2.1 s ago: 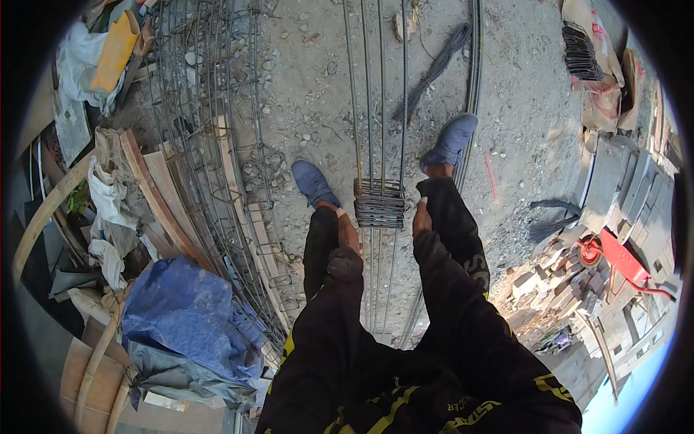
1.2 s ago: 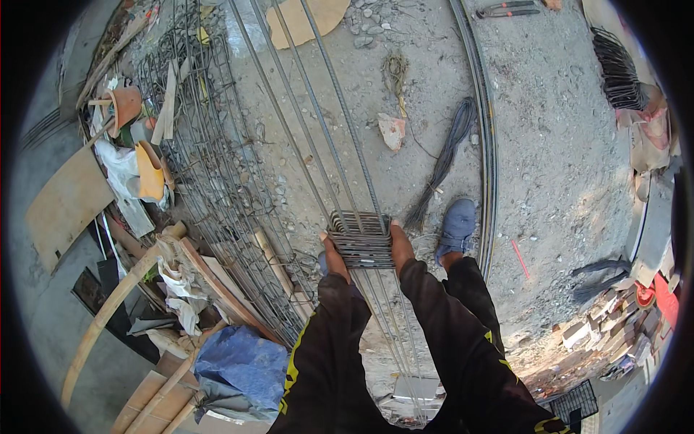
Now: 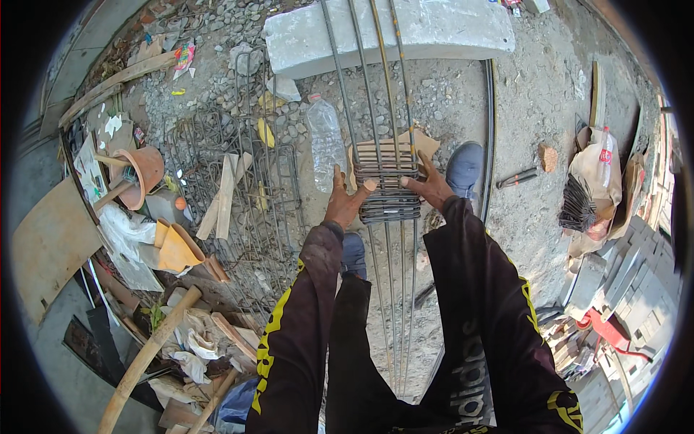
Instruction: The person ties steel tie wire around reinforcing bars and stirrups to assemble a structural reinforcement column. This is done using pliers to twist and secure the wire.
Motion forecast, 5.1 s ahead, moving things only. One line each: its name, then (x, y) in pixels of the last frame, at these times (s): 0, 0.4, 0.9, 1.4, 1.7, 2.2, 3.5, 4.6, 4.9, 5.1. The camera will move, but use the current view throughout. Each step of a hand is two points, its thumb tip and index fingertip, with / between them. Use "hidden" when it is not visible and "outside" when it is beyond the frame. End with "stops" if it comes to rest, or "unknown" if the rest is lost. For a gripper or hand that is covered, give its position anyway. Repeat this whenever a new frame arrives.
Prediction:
single rectangular steel stirrup: hidden hidden hidden hidden hidden (365, 104) (358, 6) outside outside outside
left hand: (373, 183)/(336, 167) (369, 174)/(349, 167) (355, 146)/(340, 140) (350, 108)/(346, 110) (342, 120)/(345, 129) (384, 120)/(403, 130) (410, 117)/(427, 129) (344, 107)/(353, 129) outside/(320, 4) outside/(332, 1)
right hand: (402, 181)/(421, 155) (397, 175)/(402, 157) (398, 145)/(393, 130) (404, 114)/(407, 100) (392, 119)/(386, 105) (389, 108)/(382, 100) (381, 8)/(371, 4) outside outside outside

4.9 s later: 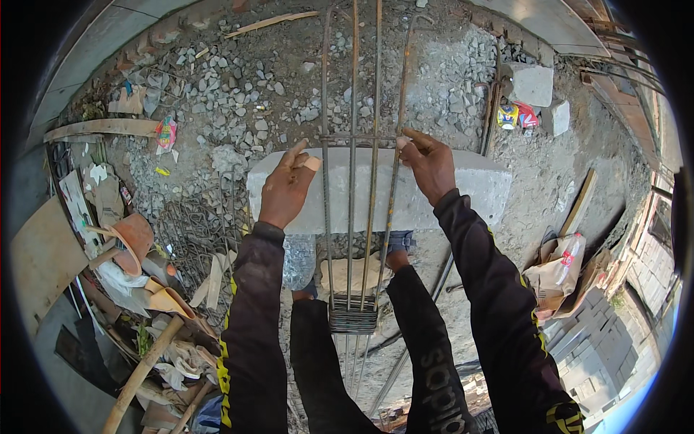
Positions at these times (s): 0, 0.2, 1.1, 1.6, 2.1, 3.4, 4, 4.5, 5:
bundle of dark tie wire: (384, 343) (384, 343) (384, 343) (384, 343) (384, 343) (407, 339) (452, 431) outside hidden
left hand: (312, 162)/(305, 153) (333, 140)/(322, 134) (323, 133)/(329, 126) (318, 139)/(307, 129) (313, 375)/(310, 357) (331, 386)/(321, 375) (435, 407)/(430, 392) (558, 424)/(549, 420) (644, 349)/(640, 340)
right hand: (402, 144)/(407, 132) (400, 140)/(402, 134) (401, 143)/(398, 134) (416, 151)/(415, 140) (398, 433)/(399, 432) (392, 338)/(399, 333) (439, 419)/(427, 417) outside (600, 418)/(601, 410)

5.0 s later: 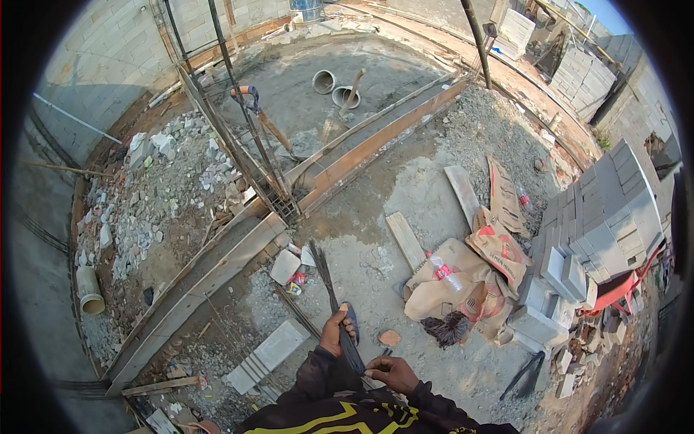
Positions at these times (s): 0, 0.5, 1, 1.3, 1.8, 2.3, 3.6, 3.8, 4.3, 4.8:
bundle of dark tie wire: (337, 312) (338, 227) (339, 171) (327, 173) (304, 254) (315, 322) (363, 427) hidden hidden hidden
thin strands of tie wire: hidden hidden hidden hidden hidden (339, 301) (313, 316) (319, 259) (323, 254) (325, 231)
left hand: (343, 308)/(349, 305) (341, 223)/(349, 221) (329, 176)/(328, 175) (314, 186)/(313, 183) (297, 244)/(308, 240) (303, 313)/(312, 304) (315, 350)/(339, 333) (309, 270)/(335, 270) (235, 267)/(232, 260) (220, 216)/(203, 200)
right hand: (367, 373)/(369, 368) (377, 297)/(375, 286) (400, 212)/(391, 214) (399, 195)/(394, 200) (359, 234)/(374, 228) (346, 299)/(354, 284) (312, 283)/(323, 289) (339, 275)/(338, 268) (380, 250)/(378, 249) (374, 226)/(362, 226)

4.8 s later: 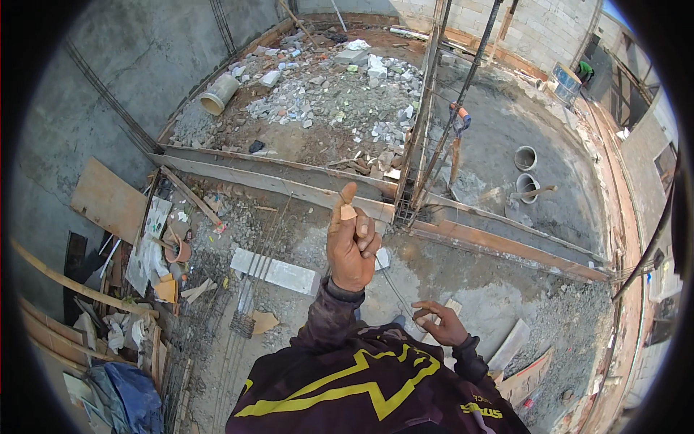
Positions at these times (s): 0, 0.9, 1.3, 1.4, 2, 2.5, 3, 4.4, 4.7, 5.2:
thin strands of tie wire: (393, 286) (446, 227) (453, 214) (431, 242) (433, 251) (465, 270) (482, 276) (476, 283) (460, 279) (453, 275)
left hand: (348, 213)/(350, 185) (437, 241)/(454, 231) (433, 210)/(446, 193) (403, 173)/(413, 154) (336, 128)/(345, 114) (441, 191)/(435, 174) (455, 200)/(454, 193) (471, 216)/(466, 211) (454, 212)/(449, 212) (443, 214)/(441, 219)
right hand: (422, 313)/(418, 303) (457, 212)/(453, 196) (463, 237)/(473, 199) (437, 270)/(439, 238) (463, 307)/(459, 299) (476, 318)/(477, 311) (485, 319)/(488, 312) (478, 324)/(483, 312) (466, 322)/(471, 309) (457, 317)/(459, 307)

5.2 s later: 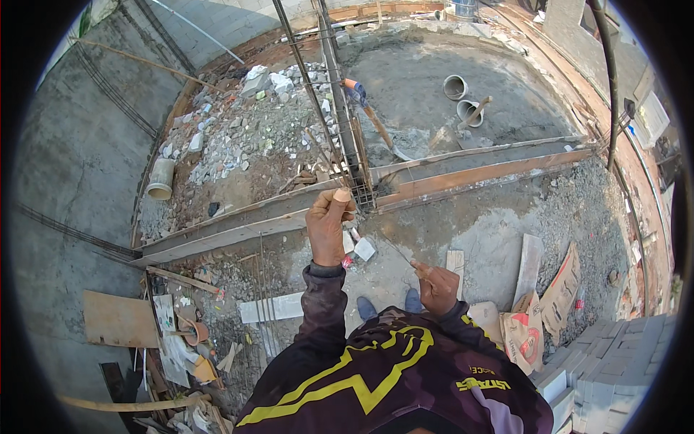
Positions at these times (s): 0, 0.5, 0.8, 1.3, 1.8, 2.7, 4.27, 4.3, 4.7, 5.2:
thin strands of tie wire: (386, 239) (384, 249) (390, 238) (397, 214) (413, 224) (430, 244) (415, 232) stops
left hand: (340, 192)/(345, 196) (344, 214)/(361, 228) (315, 227)/(342, 238) (260, 193)/(299, 198) (270, 198)/(305, 197) (222, 198)/(259, 203) (310, 208)/(312, 205) (308, 208)/(311, 205) (291, 202)/(295, 201) (280, 183)/(288, 180)
right hand: (421, 274)/(415, 264) (420, 270)/(414, 259) (431, 239)/(434, 238) (453, 236)/(454, 234) (471, 245)/(469, 238) (500, 264)/(493, 264) (498, 263)/(496, 261) (498, 260)/(496, 259) (489, 263)/(485, 270) (478, 270)/(473, 277)

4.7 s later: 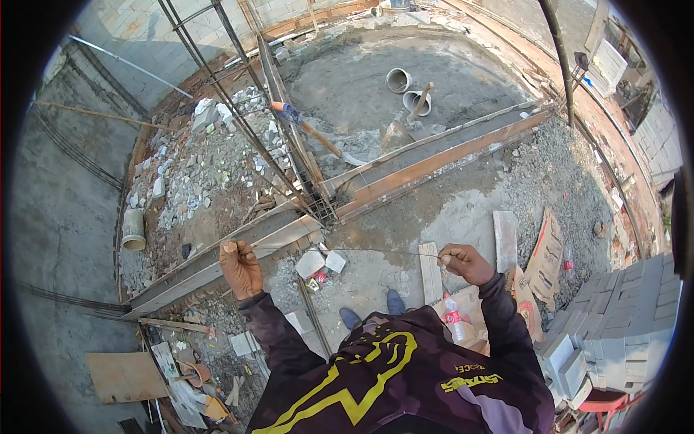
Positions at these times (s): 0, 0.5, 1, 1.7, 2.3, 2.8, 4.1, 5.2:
thin strands of tie wire: (347, 250) (348, 249) (341, 257) (386, 230) (315, 249) (310, 246) (327, 243) (332, 244)
left hand: (228, 244)/(233, 241) (212, 230)/(219, 225) (206, 211)/(216, 215) (240, 167)/(256, 173) (189, 251)/(202, 244) (223, 293)/(234, 290) (284, 200)/(273, 179) (296, 207)/(286, 207)
right hand: (443, 260)/(441, 268) (431, 271)/(428, 278) (424, 277)/(420, 276) (456, 255)/(455, 258) (411, 241)/(410, 236) (408, 207)/(405, 201) (370, 270)/(353, 256) (377, 267)/(357, 256)

